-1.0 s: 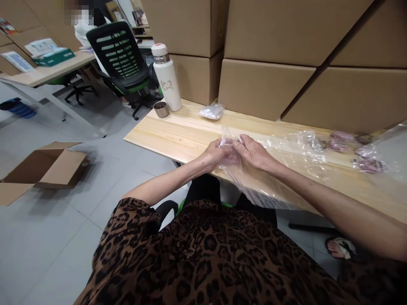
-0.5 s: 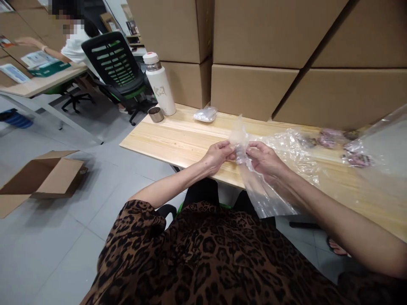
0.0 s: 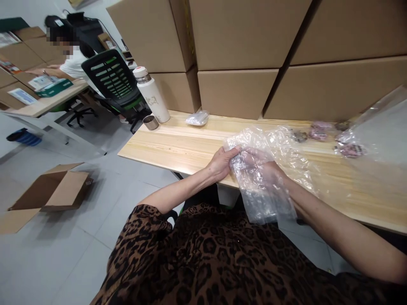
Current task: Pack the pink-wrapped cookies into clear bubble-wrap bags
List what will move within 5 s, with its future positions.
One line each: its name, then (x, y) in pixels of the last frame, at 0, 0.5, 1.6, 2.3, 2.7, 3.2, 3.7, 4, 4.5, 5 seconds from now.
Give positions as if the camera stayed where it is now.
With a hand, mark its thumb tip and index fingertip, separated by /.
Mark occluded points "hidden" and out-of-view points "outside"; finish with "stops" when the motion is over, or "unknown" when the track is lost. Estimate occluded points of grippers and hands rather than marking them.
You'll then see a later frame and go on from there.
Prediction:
clear bubble-wrap bag: (267, 172) (261, 169) (262, 164) (258, 144) (248, 145) (243, 143) (225, 128) (232, 130) (240, 145) (219, 129)
left hand: (246, 146)/(241, 146) (244, 145)/(240, 146) (251, 146)/(252, 143) (246, 132)/(244, 134) (235, 130)/(248, 134) (249, 134)/(247, 133) (222, 106)/(220, 105) (235, 107)/(234, 108) (253, 141)/(249, 141) (237, 124)/(228, 122)
right hand: (237, 155)/(238, 153) (274, 142)/(269, 124) (245, 164)/(242, 149) (246, 169)/(249, 137) (240, 172)/(243, 139) (247, 154)/(239, 140) (252, 163)/(256, 165) (251, 167)/(254, 130) (254, 145)/(256, 142) (236, 143)/(231, 119)

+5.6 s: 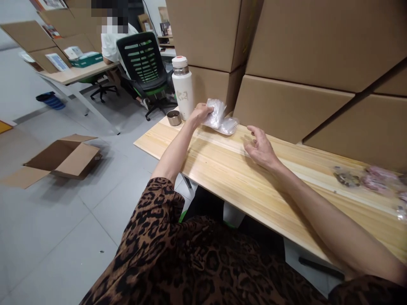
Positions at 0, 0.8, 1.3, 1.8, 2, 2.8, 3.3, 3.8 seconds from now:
clear bubble-wrap bag: (214, 113) (210, 120) (223, 126) (216, 123) stops
left hand: (215, 108)/(212, 109) (209, 114)/(210, 114) (228, 120)/(226, 115) (233, 125)/(227, 117) (234, 124)/(226, 113) (247, 130)/(243, 118) (277, 153)/(276, 134) (308, 187)/(309, 165)
right hand: (245, 145)/(244, 126) (227, 136)/(219, 130) (234, 143)/(224, 131) (370, 179)/(366, 163) outside outside outside outside

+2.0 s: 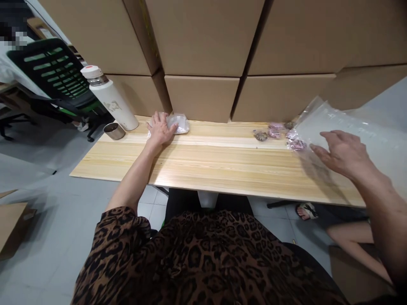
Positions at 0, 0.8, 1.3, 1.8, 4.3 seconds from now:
clear bubble-wrap bag: hidden (359, 150) (350, 141) (345, 150) (222, 170)
pink-wrapped cookie: (277, 129) (277, 129) (277, 129) (277, 129) (178, 171)
left hand: (176, 123)/(167, 115) (186, 125)/(181, 116) (211, 136)/(207, 122) (235, 153)/(234, 138) (179, 164)/(178, 152)
right hand: (310, 143)/(317, 135) (319, 152)/(325, 156) (346, 135)/(344, 135) (323, 142)/(336, 146) (334, 149)/(322, 146)

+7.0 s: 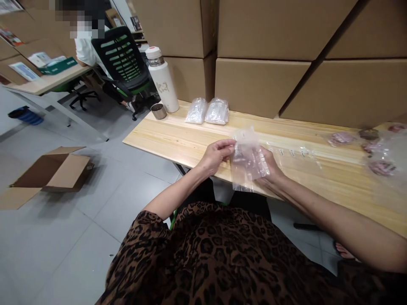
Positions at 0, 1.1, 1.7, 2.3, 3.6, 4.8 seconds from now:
clear bubble-wrap bag: (264, 163) (280, 158) (284, 157) (273, 148) (267, 134) (222, 104)
pink-wrapped cookie: (247, 156) (256, 161) (277, 152) hidden hidden hidden
left hand: (235, 147)/(233, 143) (262, 153)/(259, 147) (273, 148)/(270, 144) (274, 147)/(264, 141) (277, 127)/(267, 125) (225, 96)/(220, 103)
right hand: (239, 148)/(244, 149) (256, 169)/(259, 145) (266, 162)/(266, 144) (261, 170)/(273, 146) (293, 161)/(269, 168) (247, 130)/(246, 124)

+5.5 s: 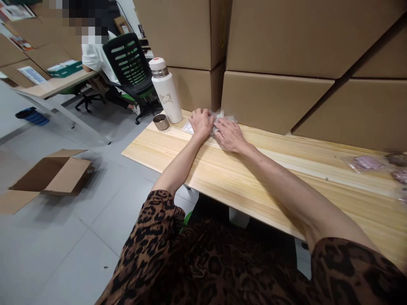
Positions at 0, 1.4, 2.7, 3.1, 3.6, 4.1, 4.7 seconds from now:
clear bubble-wrap bag: hidden outside (283, 197) (285, 196) (284, 195) (288, 195) (298, 191)
pink-wrapped cookie: (367, 163) (367, 163) (218, 174) (220, 174) (220, 173) (223, 172) (260, 175)
pink-wrapped cookie: outside outside outside outside outside outside (278, 180)
left hand: (212, 116)/(210, 115) (221, 109)/(220, 100) (228, 173)/(231, 160) (229, 174)/(233, 161) (231, 174)/(233, 160) (233, 174)/(233, 159) (250, 162)/(252, 162)
right hand: (214, 130)/(212, 122) outside outside (403, 201)/outside outside outside (263, 178)/(265, 172)

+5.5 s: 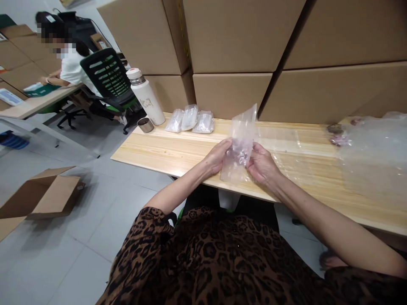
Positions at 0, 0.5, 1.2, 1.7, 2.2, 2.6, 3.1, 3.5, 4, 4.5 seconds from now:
clear bubble-wrap bag: (254, 151) (252, 153) (254, 146) (251, 147) (252, 152) (256, 150) (256, 153) (252, 153) (258, 154) (263, 151)
pink-wrapped cookie: (240, 154) (241, 149) (238, 144) (243, 143) (244, 150) (247, 149) (248, 151) (242, 144) (249, 142) (258, 139)
pink-wrapped cookie: (243, 151) (246, 143) (249, 141) (250, 139) (252, 151) (256, 147) (257, 148) (249, 145) (256, 143) (264, 141)
left hand: (235, 138)/(237, 142) (236, 146)/(240, 143) (242, 137)/(241, 138) (243, 136)/(241, 140) (252, 149)/(242, 140) (245, 131)/(250, 138) (254, 142)/(249, 141) (248, 142)/(242, 142) (258, 159)/(254, 141) (261, 143)/(256, 140)
right hand: (238, 146)/(245, 143) (237, 144)/(248, 129) (240, 143)/(252, 125) (242, 141)/(251, 134) (240, 147)/(247, 147) (260, 133)/(257, 143) (250, 137)/(253, 143) (276, 130)/(271, 130) (243, 146)/(249, 136) (253, 150)/(257, 140)

